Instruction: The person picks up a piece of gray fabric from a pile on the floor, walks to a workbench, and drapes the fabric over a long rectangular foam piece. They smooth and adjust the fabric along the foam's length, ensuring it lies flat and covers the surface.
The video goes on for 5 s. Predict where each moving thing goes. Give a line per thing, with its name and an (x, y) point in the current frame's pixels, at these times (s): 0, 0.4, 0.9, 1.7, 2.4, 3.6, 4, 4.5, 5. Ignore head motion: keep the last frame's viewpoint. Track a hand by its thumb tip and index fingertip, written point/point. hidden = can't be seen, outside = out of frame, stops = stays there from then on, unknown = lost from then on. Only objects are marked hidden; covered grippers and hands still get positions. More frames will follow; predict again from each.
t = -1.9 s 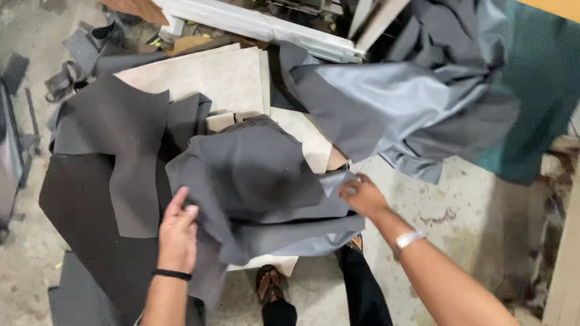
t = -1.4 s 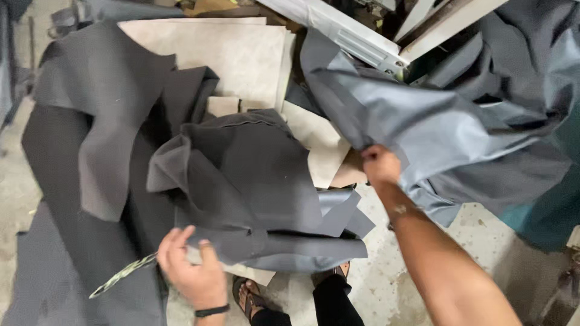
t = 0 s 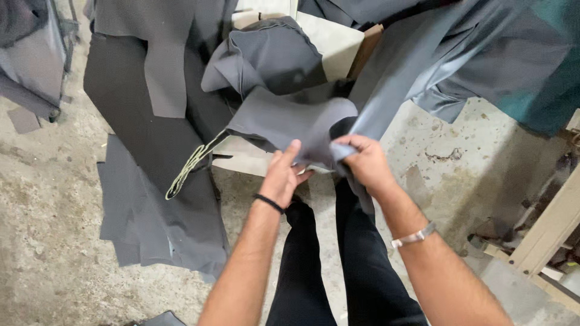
gray leatherette fabric: (376, 104) (349, 168) (312, 161) (270, 317) outside outside outside outside outside
left hand: (294, 144)/(294, 141) (279, 160)/(282, 132) (293, 221)/(310, 206) outside/(207, 318) outside outside outside outside outside
right hand: (337, 155)/(331, 149) (334, 250)/(332, 234) (318, 145)/(305, 146) (321, 187)/(296, 188) (113, 286)/(110, 282) outside outside outside outside

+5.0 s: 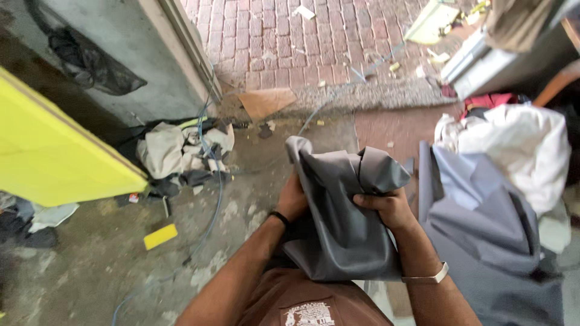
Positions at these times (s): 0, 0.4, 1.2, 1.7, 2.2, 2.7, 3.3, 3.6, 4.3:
gray leatherette fabric: (346, 210) (339, 65) outside outside outside outside outside outside outside
left hand: (316, 187)/(303, 166) (316, 56)/(309, 44) outside outside outside outside outside outside outside
right hand: (355, 200)/(362, 163) (349, 47)/(351, 23) outside outside outside outside outside outside outside

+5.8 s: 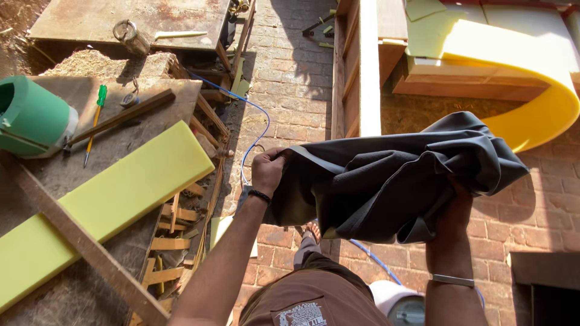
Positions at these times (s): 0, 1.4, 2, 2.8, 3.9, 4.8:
gray leatherette fabric: (390, 181) (413, 9) outside (370, 62) (338, 58) (332, 55)
long yellow foam-covered frame: (365, 77) (365, 77) (365, 77) (346, 79) (319, 79) (331, 24)
left hand: (288, 154)/(291, 152) outside outside outside/(344, 1) outside/(323, 3) outside
right hand: (451, 174)/(445, 159) outside outside/(508, 0) (345, 84)/(348, 99) (322, 80)/(324, 87) (329, 71)/(329, 79)

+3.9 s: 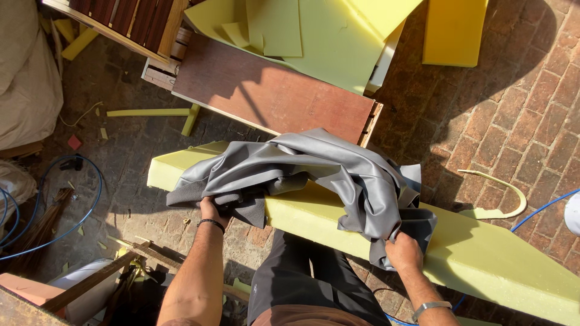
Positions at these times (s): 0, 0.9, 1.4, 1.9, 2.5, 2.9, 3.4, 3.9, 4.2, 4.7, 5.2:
gray leatherette fabric: (313, 177) (356, 216) (326, 218) (325, 166) (325, 166) (325, 166) (325, 166) (325, 166) (325, 166) (330, 221) (328, 204)
brown plywood-topped wooden frame: (270, 95) (270, 95) (270, 95) (270, 95) (281, 103) (222, 82) (228, 65) (221, 63) stops
long yellow foam-covered frame: (372, 235) (360, 226) stops
left hand: (210, 186)/(223, 182) (232, 194)/(235, 187) (239, 217)/(236, 218) (270, 204)/(267, 214) (257, 125)/(255, 133) (209, 115)/(203, 113) (234, 100)/(221, 91) (237, 118)/(239, 114) (250, 179)/(246, 169) (201, 209)/(184, 228) (158, 178)/(179, 168)
right hand: (387, 240)/(391, 235) (472, 286)/(465, 276) (411, 276)/(432, 274) (367, 144)/(381, 143) (367, 145)/(370, 148) (300, 109)/(299, 115) (304, 77)/(292, 83) (319, 127)/(319, 125) (373, 196)/(372, 190) (346, 259)/(344, 232) (326, 247)/(325, 221)

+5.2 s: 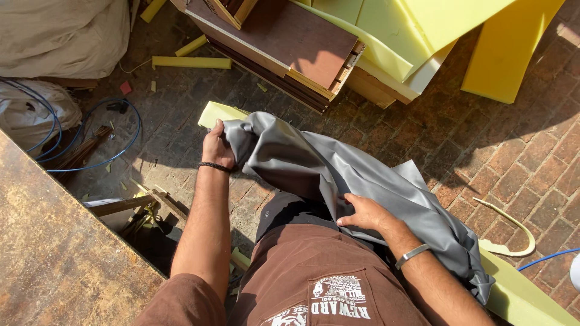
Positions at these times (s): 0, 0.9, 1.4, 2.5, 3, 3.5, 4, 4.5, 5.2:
gray leatherette fabric: (349, 186) (345, 185) (348, 190) (345, 156) (329, 123) (366, 69) (310, 129) (333, 109) (308, 108)
left hand: (219, 111)/(237, 109) (256, 122)/(262, 128) (252, 89)/(263, 101) (245, 50)/(268, 59) (198, 5)/(220, 14) outside (211, 105)/(212, 111) (216, 45)/(224, 52) (243, 106)/(240, 102)
right hand: (341, 218)/(344, 198) (356, 187)/(360, 178) (357, 209)/(375, 201) (437, 200)/(446, 210) (483, 167)/(468, 150) (558, 140)/(547, 128) (385, 216)/(391, 214) (444, 153)/(440, 146) (289, 132)/(299, 126)

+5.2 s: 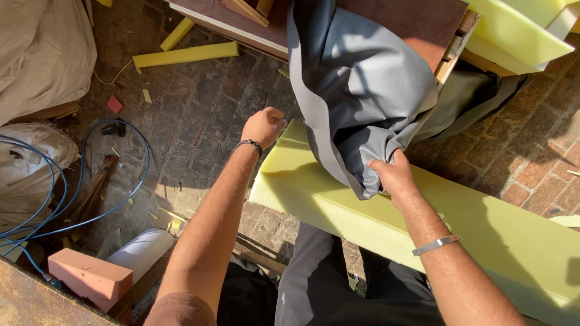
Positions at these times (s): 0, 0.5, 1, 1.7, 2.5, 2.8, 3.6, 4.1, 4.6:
gray leatherette fabric: (372, 100) (359, 102) (386, 108) (471, 175) (374, 165) (376, 161) (364, 163) (356, 155) (369, 191)
left hand: (292, 128)/(286, 120) (255, 132)/(255, 128) (384, 193)/(377, 188) (240, 132)/(252, 128) (271, 150)/(261, 151) (268, 147)/(258, 154) (252, 165)/(246, 167) (255, 161)/(252, 162) (259, 165)/(258, 170)
right hand: (371, 161)/(379, 145) (370, 167)/(379, 154) (404, 172)/(411, 161) outside (495, 252)/(504, 244) (500, 256)/(509, 252) (493, 266)/(519, 260) (332, 100)/(358, 62) (321, 140)/(319, 128)

